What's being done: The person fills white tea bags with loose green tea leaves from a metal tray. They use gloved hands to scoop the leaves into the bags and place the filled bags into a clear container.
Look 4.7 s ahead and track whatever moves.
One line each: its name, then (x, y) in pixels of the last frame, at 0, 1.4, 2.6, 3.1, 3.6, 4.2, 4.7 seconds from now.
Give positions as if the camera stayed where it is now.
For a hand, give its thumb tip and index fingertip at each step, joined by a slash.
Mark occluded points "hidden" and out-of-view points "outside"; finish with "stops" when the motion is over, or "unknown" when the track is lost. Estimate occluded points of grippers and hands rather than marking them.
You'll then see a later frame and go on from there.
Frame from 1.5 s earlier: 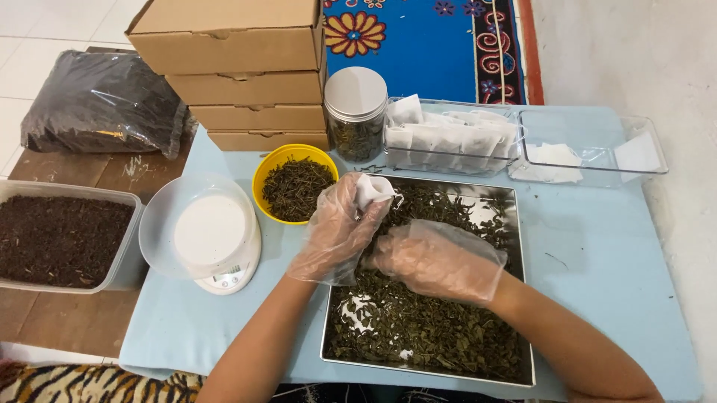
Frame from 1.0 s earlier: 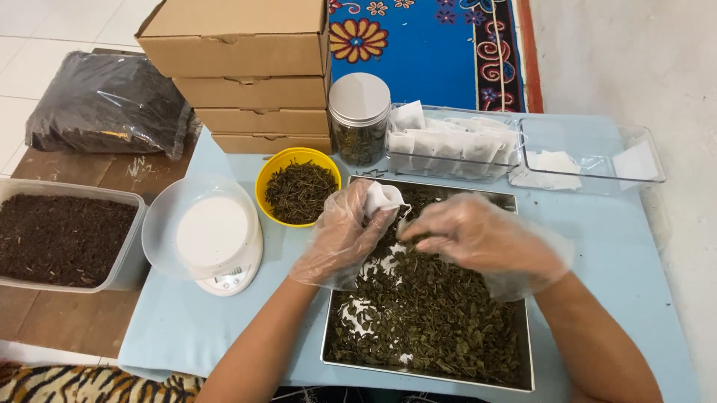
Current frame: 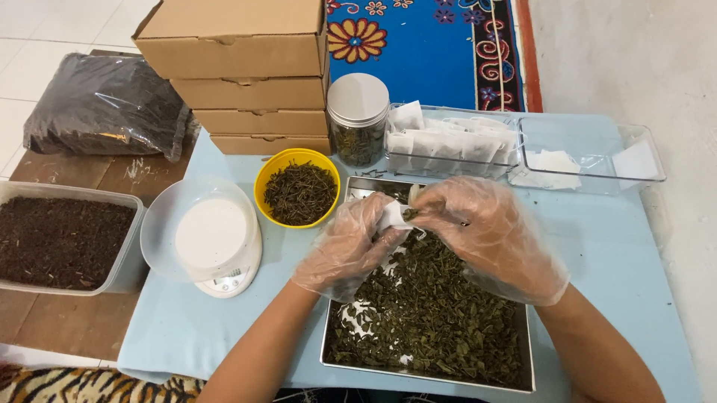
left hand: (402, 225)/(396, 217) (402, 218)/(395, 200) (398, 217)/(399, 209) (404, 236)/(414, 220) (400, 232)/(411, 210) (405, 227)/(410, 204) (402, 239)/(413, 213)
right hand: (418, 206)/(425, 217) (434, 234)/(429, 229) (442, 205)/(451, 202) (429, 214)/(427, 213) (433, 215)/(433, 214) (415, 216)/(416, 217) (406, 216)/(417, 220)

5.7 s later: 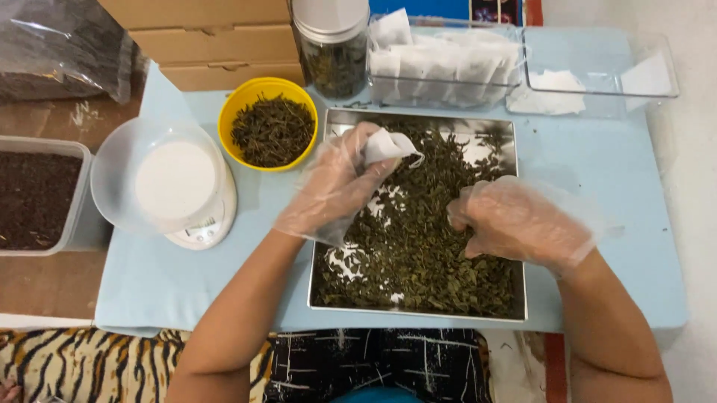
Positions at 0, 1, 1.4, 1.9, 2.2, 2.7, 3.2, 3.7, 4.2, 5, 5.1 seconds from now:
white tea bag: (388, 147) (397, 146) (397, 147) (401, 151) (411, 176) (414, 187) (409, 175) (407, 177) (396, 153) (398, 160) (398, 161)
left hand: (397, 161)/(397, 146) (405, 163)/(398, 139) (401, 157)/(393, 137) (406, 161)/(400, 143) (407, 186)/(408, 177) (417, 197)/(414, 188) (415, 193)/(412, 177) (421, 197)/(415, 179) (409, 164)/(403, 156) stops
right hand: (466, 254)/(458, 229) (472, 223)/(481, 221) (471, 222)/(447, 226) (449, 254)/(444, 252) (471, 198)/(471, 190) (439, 183)/(451, 182) (427, 184)/(431, 177) (423, 182)/(430, 184) (439, 236)/(432, 235) (440, 185)/(439, 179) (440, 198)/(438, 191)

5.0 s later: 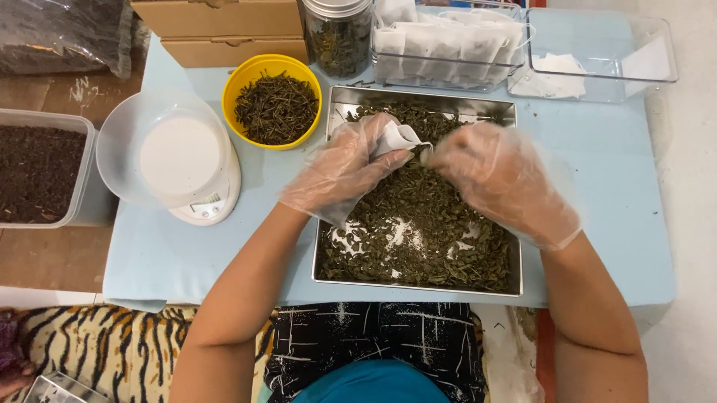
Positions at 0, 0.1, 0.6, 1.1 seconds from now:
right hand: (439, 165)/(437, 159) (438, 178)/(436, 172) (440, 170)/(431, 171) (424, 205)/(439, 198)

